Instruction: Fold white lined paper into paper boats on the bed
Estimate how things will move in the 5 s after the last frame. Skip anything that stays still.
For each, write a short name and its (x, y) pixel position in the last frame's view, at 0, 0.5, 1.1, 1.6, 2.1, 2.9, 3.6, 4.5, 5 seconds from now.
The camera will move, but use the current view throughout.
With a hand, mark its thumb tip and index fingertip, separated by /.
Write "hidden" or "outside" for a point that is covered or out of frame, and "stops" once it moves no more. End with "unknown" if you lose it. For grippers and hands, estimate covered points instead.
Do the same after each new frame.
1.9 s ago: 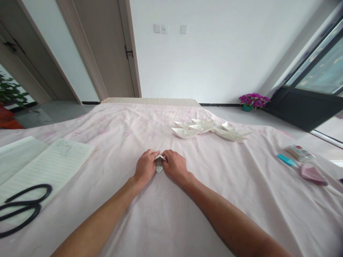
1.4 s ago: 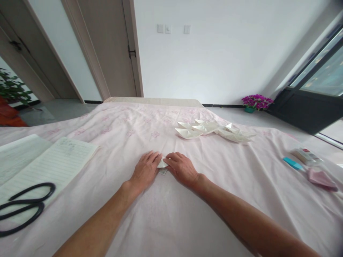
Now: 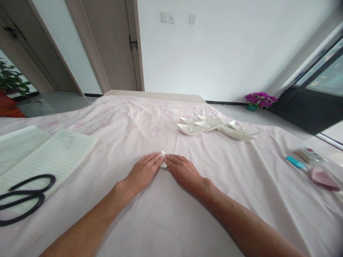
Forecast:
white folded paper boat: (163, 160) (163, 158) (165, 165) (167, 162) (166, 165) (171, 163) (159, 162) (168, 156) (169, 156)
left hand: (158, 165)/(165, 158) (158, 162)/(163, 159) (162, 159)/(161, 161) (173, 181)/(172, 166) (174, 186)/(173, 166) (176, 169)/(173, 153) (157, 149)/(166, 147) (161, 155)/(166, 153) (161, 154)/(165, 151)
right hand: (168, 168)/(162, 161) (171, 162)/(163, 157) (167, 157)/(166, 156) (170, 157)/(169, 158) (168, 156)/(170, 152) (178, 159)/(172, 151) (169, 165)/(162, 159) (175, 153)/(169, 150) (176, 152)/(169, 150)

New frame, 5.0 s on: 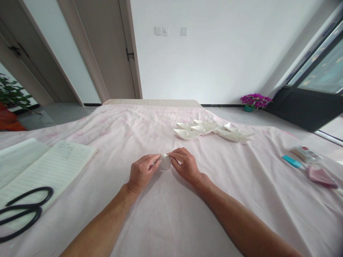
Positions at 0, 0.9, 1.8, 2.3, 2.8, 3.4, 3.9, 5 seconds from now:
white folded paper boat: (166, 162) (163, 163) (158, 160) (155, 158) (154, 156) (156, 157) stops
left hand: (157, 160)/(161, 157) (157, 160)/(160, 159) (148, 152)/(151, 151) (142, 149)/(146, 150) (138, 148)/(139, 150) (143, 152)/(147, 154) (145, 153)/(150, 152) (149, 152)/(154, 152)
right hand: (172, 157)/(165, 156) (169, 160)/(163, 155) (169, 156)/(167, 155) (171, 158)/(170, 159) (170, 160)/(171, 161) (158, 168)/(160, 167) (160, 166)/(165, 169) (160, 167)/(165, 155)

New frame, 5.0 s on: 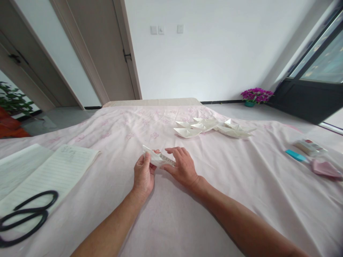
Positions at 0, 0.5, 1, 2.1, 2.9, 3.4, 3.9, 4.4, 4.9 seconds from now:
left hand: (149, 152)/(154, 152) (147, 151)/(151, 153) (159, 154)/(161, 155) (150, 156)/(156, 154) (162, 168)/(157, 168) (162, 166)/(161, 167) (161, 164)/(158, 167) (159, 162)/(153, 164) (158, 161)/(151, 163)
right hand: (161, 167)/(166, 155) (162, 166)/(169, 170) (164, 164)/(169, 170) (175, 160)/(167, 158) (170, 165)/(171, 164) (171, 164)/(171, 166) (169, 164)/(173, 164) (170, 162)/(174, 161) (171, 160)/(176, 160)

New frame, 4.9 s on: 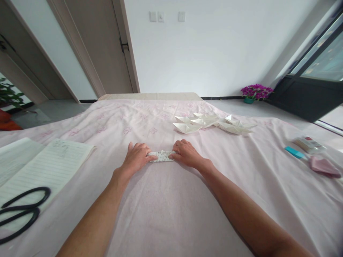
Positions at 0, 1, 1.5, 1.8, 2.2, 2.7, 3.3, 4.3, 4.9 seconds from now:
left hand: (156, 157)/(150, 158) (150, 156)/(152, 153) (155, 165)/(162, 158) (157, 168)/(163, 158) (154, 171)/(160, 160) (152, 169)/(155, 162) (140, 165)/(144, 157) (159, 166)/(158, 166) (159, 165)/(160, 165)
right hand: (170, 156)/(175, 156) (172, 156)/(176, 155) (173, 156)/(176, 151) (171, 158)/(168, 158) (172, 169)/(164, 166) (177, 167)/(170, 159) (183, 162)/(178, 160) (175, 159)/(170, 152) (171, 162)/(171, 164)

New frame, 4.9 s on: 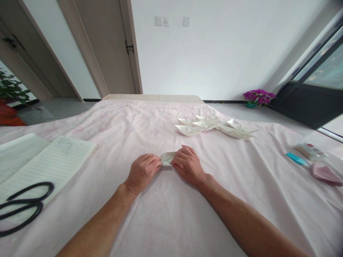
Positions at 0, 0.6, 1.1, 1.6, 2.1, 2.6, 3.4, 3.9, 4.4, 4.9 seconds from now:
white folded paper boat: (167, 158) (165, 159) (163, 162) (161, 154) (163, 154) (167, 155) (166, 159) (166, 162) stops
left hand: (160, 165)/(161, 165) (163, 167)/(163, 168) (158, 160)/(162, 155) (152, 156)/(155, 154) (151, 154)/(152, 152) (159, 159)/(159, 157) (159, 156)/(163, 155) (161, 156)/(161, 159) (162, 157)/(161, 163) (162, 157)/(162, 162)
right hand: (172, 163)/(172, 165) (169, 166)/(167, 166) (168, 166)/(166, 169) (171, 163)/(166, 156) (170, 160)/(175, 153) (170, 159)/(169, 161) (172, 158)/(171, 164) stops

